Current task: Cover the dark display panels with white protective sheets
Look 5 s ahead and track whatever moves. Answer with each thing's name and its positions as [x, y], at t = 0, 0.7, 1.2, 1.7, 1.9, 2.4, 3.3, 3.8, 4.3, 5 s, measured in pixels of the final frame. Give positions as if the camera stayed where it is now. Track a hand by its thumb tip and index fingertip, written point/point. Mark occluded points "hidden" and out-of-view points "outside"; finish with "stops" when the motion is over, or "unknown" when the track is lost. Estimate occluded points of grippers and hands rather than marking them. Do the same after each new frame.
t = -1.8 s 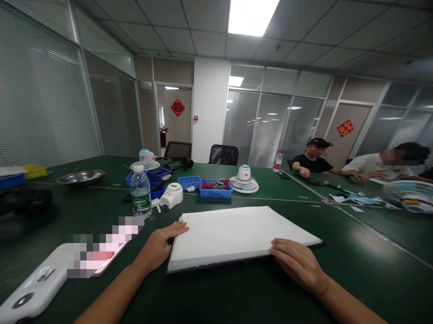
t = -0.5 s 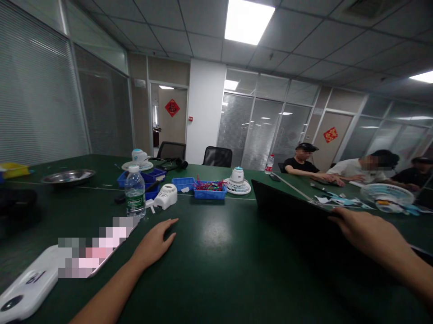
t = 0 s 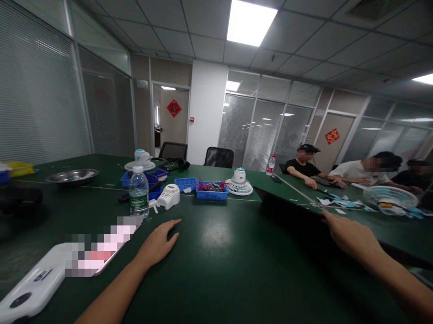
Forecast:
dark display panel: [318, 221] [251, 261] [224, 275] stops
opaque white sheet: hidden [330, 222] [330, 222] [330, 222] [330, 222] [330, 222] [330, 222] [330, 222] [327, 235] [231, 236]
translucent protective sheet: hidden [327, 223] [327, 223] [327, 231] [327, 234] [325, 240] [230, 244] [222, 243] stops
left hand: [178, 233]/[180, 219] [169, 217]/[175, 220] [183, 237]/[183, 227] [183, 235]/[183, 226] [182, 235]/[182, 227] [182, 235]/[181, 228] [184, 234]/[182, 219] [181, 235]/[183, 230] [180, 237]/[184, 229] [176, 227]/[178, 217]
right hand: [331, 223]/[323, 218] [303, 297]/[277, 282] [305, 225]/[309, 216] unknown

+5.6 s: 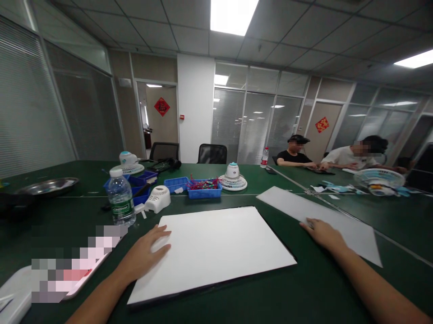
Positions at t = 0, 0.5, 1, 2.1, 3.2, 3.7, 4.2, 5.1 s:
dark display panel: [216, 286] [216, 286] [216, 286] [216, 286] [216, 286] [201, 268] [215, 247] [303, 240]
opaque white sheet: [213, 246] [213, 246] [213, 246] [213, 246] [213, 246] [211, 237] [217, 225] hidden
translucent protective sheet: [318, 219] [276, 203] [202, 245] [336, 229] stops
translucent protective sheet: hidden [325, 221] [325, 221] [284, 210] [203, 243] [201, 232] [211, 222] hidden
left hand: [169, 245]/[171, 233] [169, 244]/[170, 233] [154, 229]/[165, 231] [162, 242]/[165, 229] [166, 242]/[164, 228] [157, 230]/[162, 223] [163, 242]/[170, 223] [164, 236]/[166, 222]
right hand: [302, 222]/[307, 220] [277, 224]/[272, 220] [243, 274]/[233, 262] [278, 222]/[275, 221] [238, 280]/[227, 250] [243, 280]/[227, 275] [262, 257]/[244, 249] [329, 232]/[323, 221]

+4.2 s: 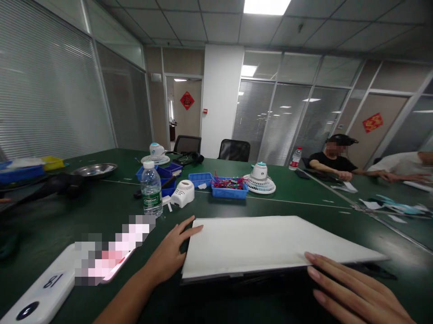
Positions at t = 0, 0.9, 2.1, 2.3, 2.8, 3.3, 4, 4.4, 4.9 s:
dark display panel: [264, 276] [412, 303] [288, 311] [259, 283] [258, 318] stops
translucent protective sheet: [260, 243] hidden outside outside outside outside [261, 267] [252, 269] [247, 266]
left hand: [195, 248]/[201, 227] [196, 243]/[196, 224] [195, 236]/[199, 227] [202, 250]/[204, 236] [203, 247]/[203, 235] [201, 246]/[202, 235] [192, 248]/[201, 231] [190, 245]/[198, 236] [190, 241]/[194, 240]
right hand: [348, 319]/[316, 300] outside outside [321, 304]/[315, 276] [367, 255]/[369, 247] [364, 256]/[351, 247] [324, 271]/[311, 254] [333, 265]/[320, 259] [326, 265]/[314, 246]

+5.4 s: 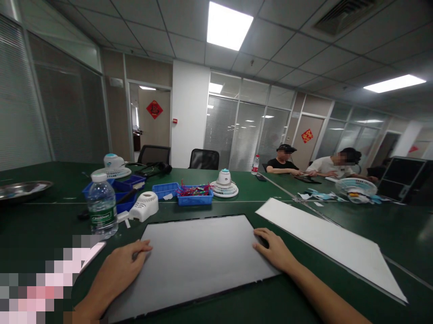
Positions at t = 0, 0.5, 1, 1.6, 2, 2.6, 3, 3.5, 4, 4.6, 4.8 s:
opaque white sheet: [325, 238] [325, 238] [325, 238] [325, 238] [325, 238] [325, 238] [325, 238] [325, 238] [317, 245] [214, 254] [206, 256]
translucent protective sheet: [325, 238] [325, 238] [316, 252] [213, 253] [194, 263] [197, 257] stops
left hand: [145, 251]/[152, 248] [146, 253]/[153, 247] [144, 252]/[149, 248] [148, 243]/[151, 239] [148, 247]/[150, 239] [148, 252]/[151, 241] [146, 249]/[148, 243] [144, 249]/[146, 244] [150, 253]/[153, 244] stops
right hand: [255, 243]/[254, 232] [280, 229]/[284, 221] [285, 229]/[282, 228] [231, 293]/[217, 278] [245, 256]/[242, 257] [241, 263]/[238, 262] [240, 269]/[237, 268] [286, 232]/[290, 221] [285, 229]/[282, 231] [233, 295]/[227, 281] [247, 252]/[244, 244]

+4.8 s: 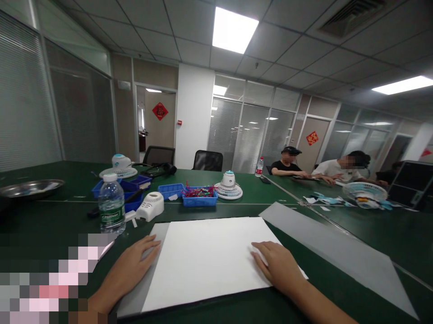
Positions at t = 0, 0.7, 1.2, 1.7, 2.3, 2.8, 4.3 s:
opaque white sheet: [216, 257] [205, 257] stops
translucent protective sheet: [332, 245] [332, 245] [326, 245] [325, 247] [325, 248] [237, 252] [206, 258]
left hand: [159, 246]/[161, 242] [151, 250]/[158, 240] [153, 253]/[160, 242] [156, 251]/[159, 241] [136, 242]/[122, 233] [147, 239]/[147, 238] [155, 257]/[162, 240]
right hand: [254, 255]/[251, 247] [259, 254]/[253, 243] [297, 238]/[297, 237] [288, 239]/[289, 235] [291, 232]/[290, 231] [242, 283]/[233, 264] [267, 239]/[263, 233]

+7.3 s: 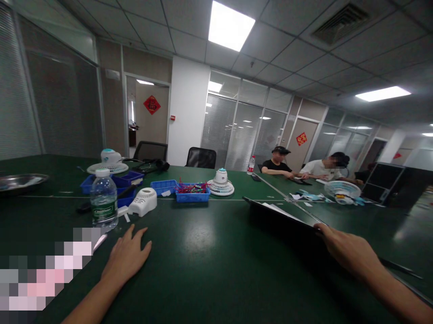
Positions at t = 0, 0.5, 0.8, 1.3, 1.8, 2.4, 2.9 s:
dark display panel: [301, 234] [301, 234] [266, 269] [197, 265] stops
opaque white sheet: [279, 210] [290, 208] [296, 218] stops
translucent protective sheet: hidden hidden [299, 218] [299, 218] [304, 229] [309, 239] [284, 230]
left hand: [150, 241]/[145, 228] [148, 242]/[143, 229] [147, 233]/[145, 228] [155, 244]/[158, 239] [155, 245]/[159, 238] [159, 244]/[162, 238] [159, 242]/[161, 232]
right hand: [330, 239]/[317, 228] [326, 234]/[318, 221] [310, 271]/[293, 258] [256, 248]/[253, 238] unknown

